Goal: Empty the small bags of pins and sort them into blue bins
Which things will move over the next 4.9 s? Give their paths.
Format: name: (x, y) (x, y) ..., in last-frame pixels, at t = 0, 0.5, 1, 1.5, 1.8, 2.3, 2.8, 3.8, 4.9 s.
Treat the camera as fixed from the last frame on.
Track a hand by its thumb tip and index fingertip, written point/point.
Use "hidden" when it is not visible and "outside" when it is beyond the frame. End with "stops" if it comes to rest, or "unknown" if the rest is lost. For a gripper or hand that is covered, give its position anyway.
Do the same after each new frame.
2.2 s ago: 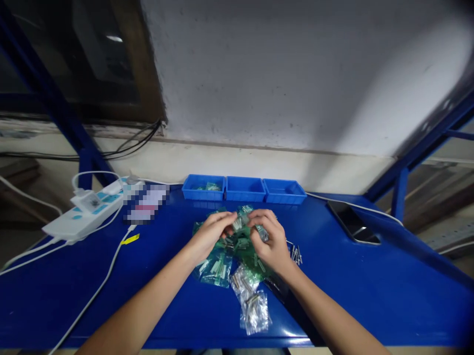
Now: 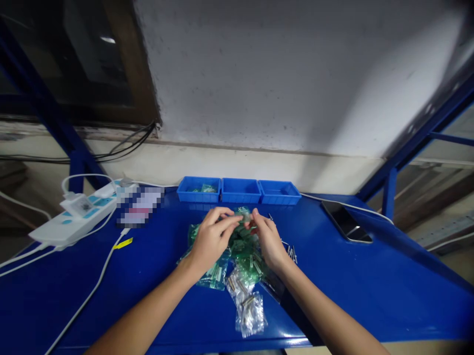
small green bag of pins: (244, 217) (221, 199) (210, 188) stops
small green bag of pins: hidden hidden (212, 219) (241, 220) (240, 217) (237, 218) (245, 215) (245, 215) (237, 220)
left hand: (235, 223)/(244, 219) (220, 196)/(223, 201) (216, 213)/(213, 208) (229, 222)/(232, 223) (226, 225)/(236, 226) (229, 214)/(232, 214) (234, 225)/(244, 219) (244, 227)/(247, 226) (232, 213)/(233, 219)
right hand: (252, 211)/(243, 225) (242, 232)/(230, 218) (244, 224)/(241, 217) (251, 211)/(240, 227) (247, 218)/(248, 220) (251, 227)/(241, 221) (249, 214)/(249, 225) (252, 217)/(247, 214) (249, 232)/(234, 223)

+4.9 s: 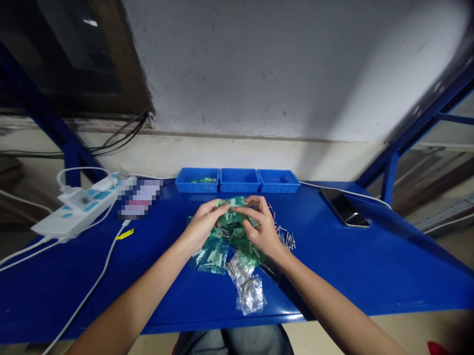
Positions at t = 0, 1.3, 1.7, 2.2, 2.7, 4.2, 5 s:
small green bag of pins: (234, 208) (206, 177) (201, 180) (201, 180) (201, 180) (201, 180) hidden
small green bag of pins: hidden (199, 225) (202, 224) (237, 209) (232, 206) (229, 208) (204, 177)
left hand: (230, 202)/(231, 208) (211, 189)/(210, 183) (207, 222)/(207, 218) (224, 217)/(231, 224) (224, 208)/(225, 207) (223, 203)/(230, 212) (201, 218)/(200, 211)
right hand: (247, 220)/(232, 212) (247, 208)/(244, 198) (242, 212)/(238, 208) (240, 208)/(241, 209) (244, 223)/(236, 214) (241, 215)/(232, 208) (251, 211)/(247, 212)

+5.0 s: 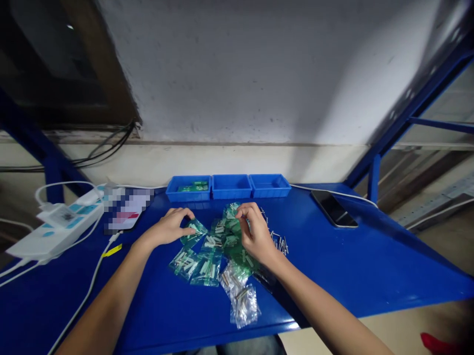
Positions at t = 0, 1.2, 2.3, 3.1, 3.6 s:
small green bag of pins: (194, 233) (225, 218) (225, 214) (216, 212) (191, 187)
left hand: (194, 229)/(193, 221) (219, 222)/(226, 216) (216, 220)/(220, 214) (206, 208)/(207, 206) (192, 254)/(201, 228)
right hand: (243, 220)/(239, 221) (230, 228)/(225, 221) (236, 225)/(230, 222) (232, 227)/(222, 224) (238, 217)/(235, 211)

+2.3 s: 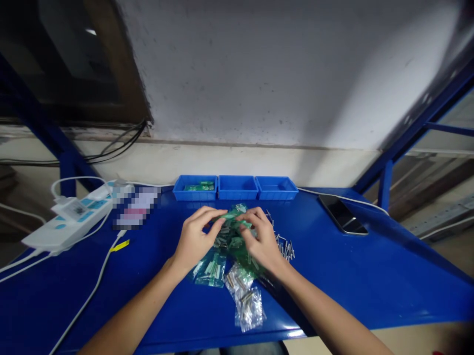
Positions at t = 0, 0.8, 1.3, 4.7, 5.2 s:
small green bag of pins: (233, 214) (223, 211) (199, 186) hidden hidden
left hand: (223, 220)/(227, 213) (213, 208)/(213, 205) (197, 253)/(206, 228) (222, 208)/(223, 214) (234, 219)/(239, 217)
right hand: (243, 225)/(236, 223) (239, 228)/(229, 224) (244, 218)/(241, 211) (248, 225)/(241, 221) (248, 210)/(245, 226)

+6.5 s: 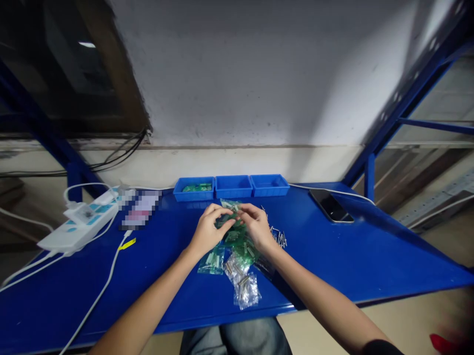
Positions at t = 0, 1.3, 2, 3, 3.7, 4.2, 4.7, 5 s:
small green bag of pins: (230, 208) (197, 187) (197, 187) (197, 187) (197, 187) hidden hidden hidden
small green bag of pins: hidden (212, 217) (225, 212) (227, 219) (225, 213) (191, 167) (197, 186) (197, 186)
small green bag of pins: (214, 238) (214, 238) (214, 238) (214, 238) (214, 238) (214, 238) (215, 224) (222, 222)
left hand: (230, 218)/(232, 216) (209, 213)/(208, 208) (216, 209)/(223, 217) (222, 216)/(225, 213) (220, 213)/(228, 221) (194, 176)/(194, 167) (217, 232)/(217, 224) (222, 221)/(222, 221)
right hand: (239, 213)/(234, 211) (238, 214)/(234, 211) (236, 218)/(231, 215) (240, 224)/(225, 220) (235, 219)/(226, 214) (232, 221)/(226, 210) (239, 214)/(235, 211) (228, 220)/(224, 218)

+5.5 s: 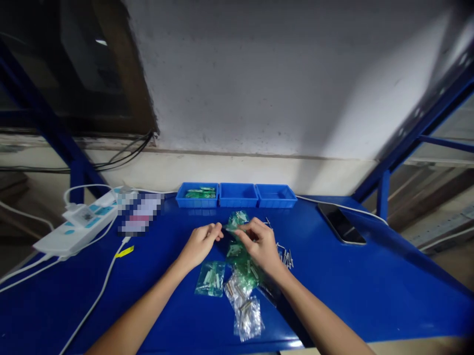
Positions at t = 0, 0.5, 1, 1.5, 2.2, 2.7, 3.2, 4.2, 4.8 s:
small green bag of pins: (228, 230) (232, 228) (230, 230) (238, 241) (234, 228) (233, 234) (229, 225) (188, 181) (200, 193)
small green bag of pins: (210, 279) (210, 279) (210, 279) (210, 279) (210, 279) (210, 279) (210, 279) (210, 279) (212, 261)
left hand: (222, 227)/(223, 241) (221, 234)/(230, 231) (218, 225)/(228, 235) (224, 243)/(233, 245) (220, 228)/(226, 234) (223, 242)/(235, 242) (221, 229)/(224, 230) (193, 188)/(194, 183) (214, 250)/(219, 244)
right hand: (237, 232)/(237, 235) (239, 231)/(232, 238) (243, 235)/(238, 231) (243, 225)/(234, 233) (242, 241)/(233, 242) (240, 228)/(234, 227) (235, 242)/(229, 237) (239, 239)/(234, 219) (250, 231)/(244, 230)

